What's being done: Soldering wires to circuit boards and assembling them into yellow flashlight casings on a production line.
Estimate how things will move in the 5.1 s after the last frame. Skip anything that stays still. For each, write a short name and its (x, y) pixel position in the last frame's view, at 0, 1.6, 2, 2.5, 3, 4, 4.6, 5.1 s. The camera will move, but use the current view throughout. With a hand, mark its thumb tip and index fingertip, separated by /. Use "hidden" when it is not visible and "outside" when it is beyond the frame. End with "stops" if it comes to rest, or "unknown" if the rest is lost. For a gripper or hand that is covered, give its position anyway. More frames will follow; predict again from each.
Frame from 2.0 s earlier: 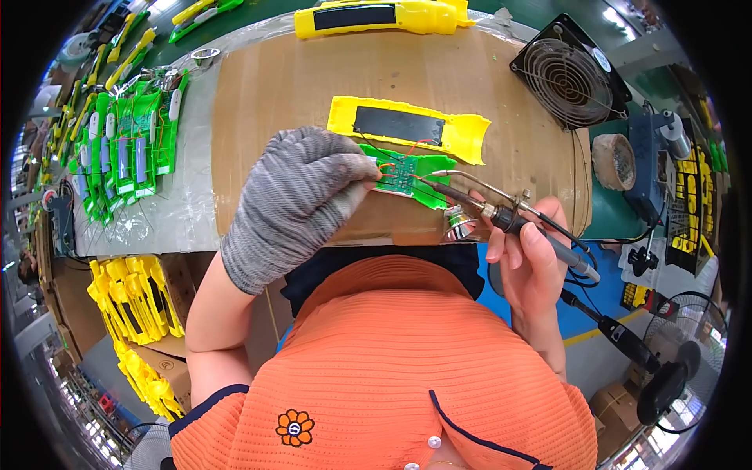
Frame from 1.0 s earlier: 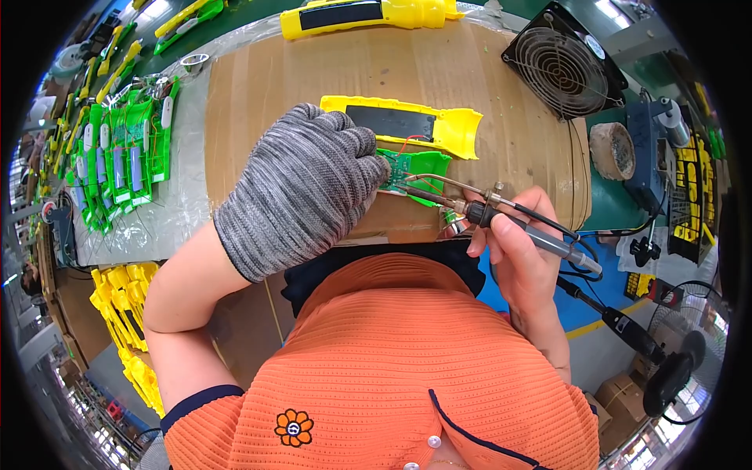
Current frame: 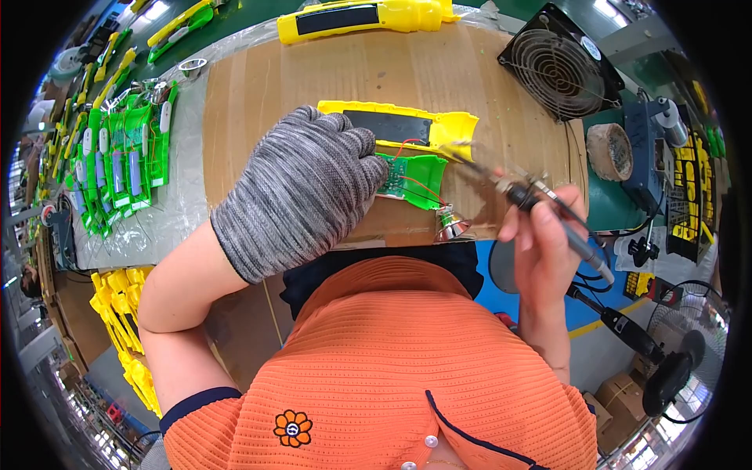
soldering iron: (535, 207) (553, 183) (556, 182) (555, 182) (552, 182) (562, 187) (568, 184) (566, 177)
green casing with circuit board: (405, 177) outside stops
yellow flashlight casing: (358, 18) (358, 18) (358, 18) (358, 18) (358, 18) (375, 126) (343, 114) (343, 114)
yellow flashlight casing: hidden (368, 40) (355, 67) (356, 77) (371, 72) (347, 77) stops
left hand: (358, 187)/(364, 173) (350, 59)/(364, 13) (327, 94)/(346, 44) (334, 60)/(339, 49) (345, 97)/(351, 63) (338, 161)/(354, 117) (212, 110)/(207, 107) (152, 158)/(136, 159)
right hand: (536, 204)/(545, 206) (560, 184)/(562, 191) (561, 181)/(565, 188) (558, 180)/(562, 186) (555, 182)/(560, 190) (566, 182)/(568, 194) (571, 176)/(571, 194) (574, 175)/(571, 189)

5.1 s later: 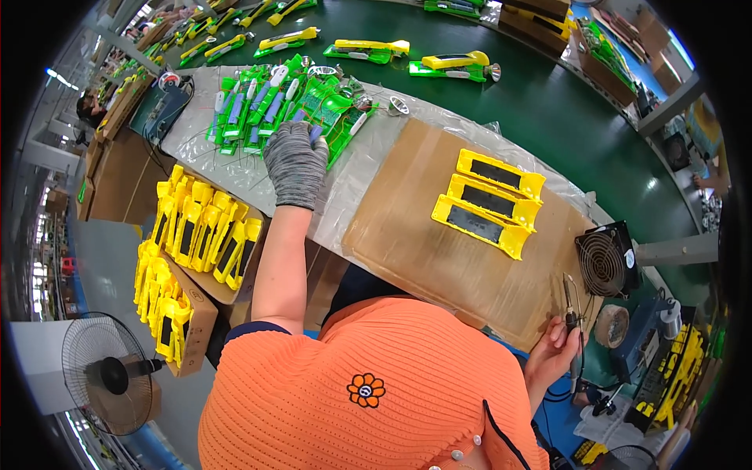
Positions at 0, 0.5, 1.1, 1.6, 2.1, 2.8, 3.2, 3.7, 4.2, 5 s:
soldering iron: (573, 329) (573, 328) (574, 328) (531, 322) (519, 294) (515, 290) (518, 291) (554, 295) (549, 285) (539, 294)
green casing with circuit board: (311, 123) (308, 123) (457, 257) (468, 254) (464, 254) (464, 254) (464, 255) (462, 254) (462, 271) (462, 271)
left hand: (320, 138)/(306, 127) (317, 133)/(305, 124) (433, 251)/(446, 241) (457, 251)/(466, 243) (445, 251)/(454, 244) (445, 253)/(455, 245) (446, 256)/(456, 247) (443, 255)/(455, 246) (485, 281)/(500, 274) (478, 245)/(483, 241)
right hand: (579, 329)/(573, 338) (578, 328)/(574, 336) (580, 332)/(577, 335) (535, 325)/(543, 318) (521, 294)/(530, 295) (517, 289)/(524, 290) (520, 288)/(527, 290) (561, 293)/(561, 297) (555, 286)/(557, 285) (544, 292)/(549, 294)

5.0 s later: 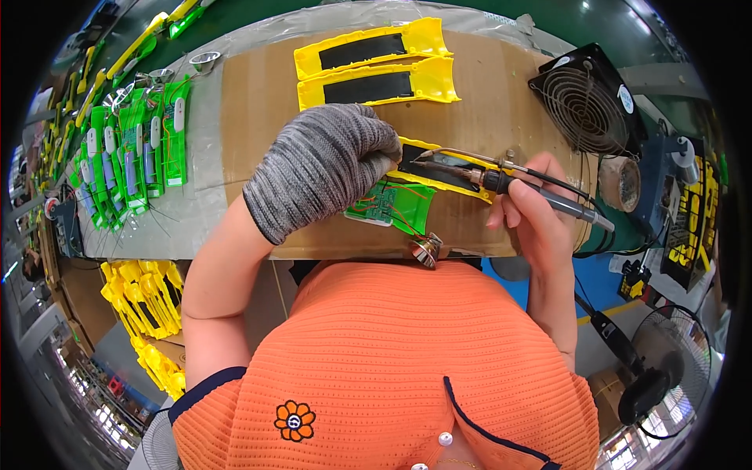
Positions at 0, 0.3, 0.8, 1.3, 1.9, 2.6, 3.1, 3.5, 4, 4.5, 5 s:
soldering iron: (509, 186) (504, 185) (499, 184) (498, 183) (496, 182) (530, 188) (546, 203) (541, 207) (553, 218) (537, 214) (538, 212)
left hand: (387, 158)/(392, 148) (390, 161)/(388, 153) (382, 159)/(378, 152) (382, 159)/(380, 151) (381, 159)/(379, 151) (388, 159)/(385, 151) (375, 160)/(378, 148) (408, 193)/(410, 178) (438, 180)/(437, 171) (439, 178)/(430, 170) (439, 176)/(428, 169)
right hand: (515, 182)/(524, 181) (512, 179)/(517, 181) (502, 181)/(512, 181) (502, 180)/(510, 180) (500, 180)/(509, 179) (536, 186)/(540, 186) (554, 202)/(557, 200) (549, 206)/(550, 206) (565, 219)/(568, 217) (539, 217)/(548, 212) (539, 213)/(547, 209)

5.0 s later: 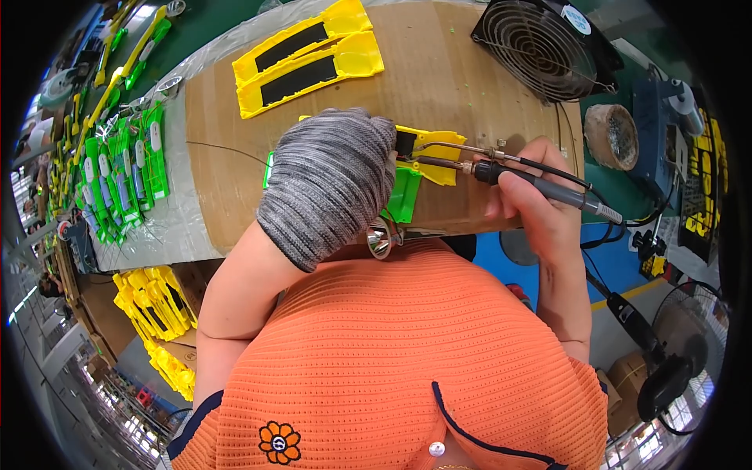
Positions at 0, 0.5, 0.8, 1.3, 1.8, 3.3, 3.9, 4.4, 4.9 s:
soldering iron: (503, 176) (506, 175) (528, 173) (483, 130) (510, 144) (462, 210) (455, 208) (518, 171) (528, 172)
yellow flashlight casing: (405, 143) (405, 143) (405, 143) (377, 122) (346, 120) (346, 120) (346, 120) (351, 119) (334, 156)
green casing with circuit board: (396, 192) (396, 192) (396, 192) (373, 171) (321, 170) (354, 171) (356, 170) (346, 172) (342, 193)
left hand: (384, 153)/(373, 148) (387, 152)/(379, 148) (387, 153)/(377, 148) (367, 129)/(355, 126) (386, 259)/(412, 239) (320, 189)/(330, 170) (319, 190)/(327, 172) (317, 149)/(323, 115) (305, 207)/(314, 164)
right hand: (503, 177)/(514, 172) (508, 176)/(519, 170) (527, 176)/(536, 170) (498, 131)/(494, 132) (525, 141)/(524, 148) (462, 204)/(476, 199) (456, 207)/(473, 201) (532, 171)/(532, 178) (540, 174)/(542, 174)

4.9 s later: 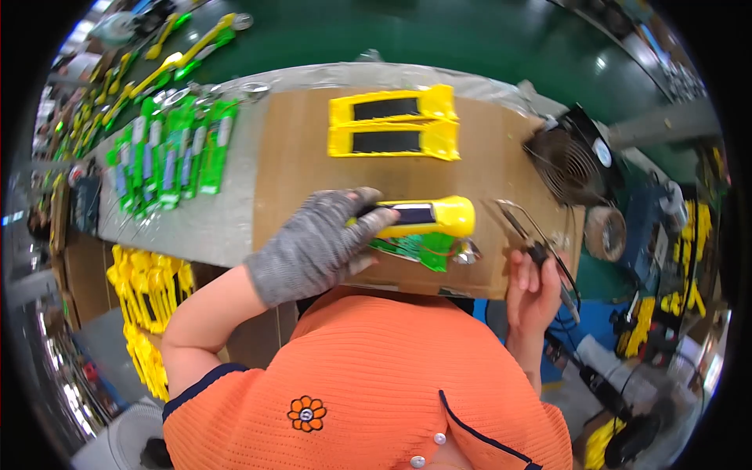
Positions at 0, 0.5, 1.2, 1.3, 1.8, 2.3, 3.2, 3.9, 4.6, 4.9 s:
soldering iron: (542, 258) (556, 258) (557, 244) (557, 245) (549, 271) (499, 267) (484, 255) (478, 253) (527, 250) (549, 247)
yellow flashlight casing: (411, 215) (375, 9) (329, 17) (329, 17) (329, 17) hidden hidden hidden hidden hidden
yellow flashlight casing: (392, 141) (392, 141) (392, 141) (392, 141) (392, 141) (392, 141) (392, 141) (392, 141) (392, 141) (429, 146)
green casing with circuit board: (409, 247) (378, 21) (302, 44) stops
green casing with circuit board: (173, 155) (173, 155) (181, 142) (175, 146) (376, 204) (403, 226) (406, 226) (409, 226) (396, 236) (396, 236)
left hand: (365, 248)/(392, 217) (357, 34)/(362, 9) (204, 152)/(181, 143) (199, 153)/(176, 146) (347, 211)/(363, 174) (388, 225)/(394, 208) (384, 226)/(388, 211) (376, 228)/(391, 211) (378, 190)/(387, 174) (410, 209)/(430, 193)
right hand: (551, 261)/(551, 262) (565, 256)/(558, 265) (570, 244)/(558, 267) (572, 246)/(558, 259) (561, 276)/(561, 277) (506, 266)/(512, 259) (488, 252)/(497, 251) (483, 251)/(492, 252) (539, 244)/(539, 248) (561, 244)/(559, 247)

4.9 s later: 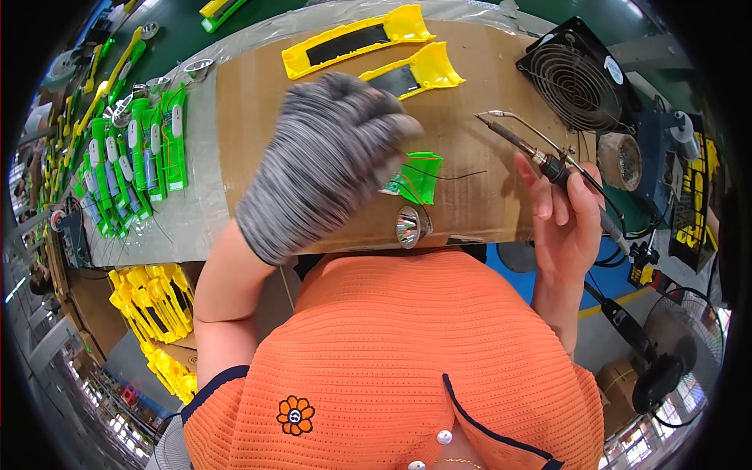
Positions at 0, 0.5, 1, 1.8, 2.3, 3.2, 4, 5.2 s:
soldering iron: (560, 176) (546, 150) (526, 169) (502, 171) (495, 168) (534, 186) (526, 188) (541, 174)
yellow flashlight casing: (397, 80) (398, 80) (437, 150) stops
left hand: (389, 155)/(409, 133) (378, 104)/(384, 91) (347, 148)/(348, 135) (383, 140)/(381, 134) (376, 142)/(374, 138) (377, 142)/(376, 137) (409, 181)/(420, 162) (425, 153)/(420, 146)
right hand: (574, 172)/(573, 176) (559, 149)/(559, 157) (535, 168)/(540, 159) (504, 165)/(513, 166) (495, 162)/(506, 164) (543, 183)/(544, 185) (532, 190)/(534, 189) (537, 170)/(545, 168)

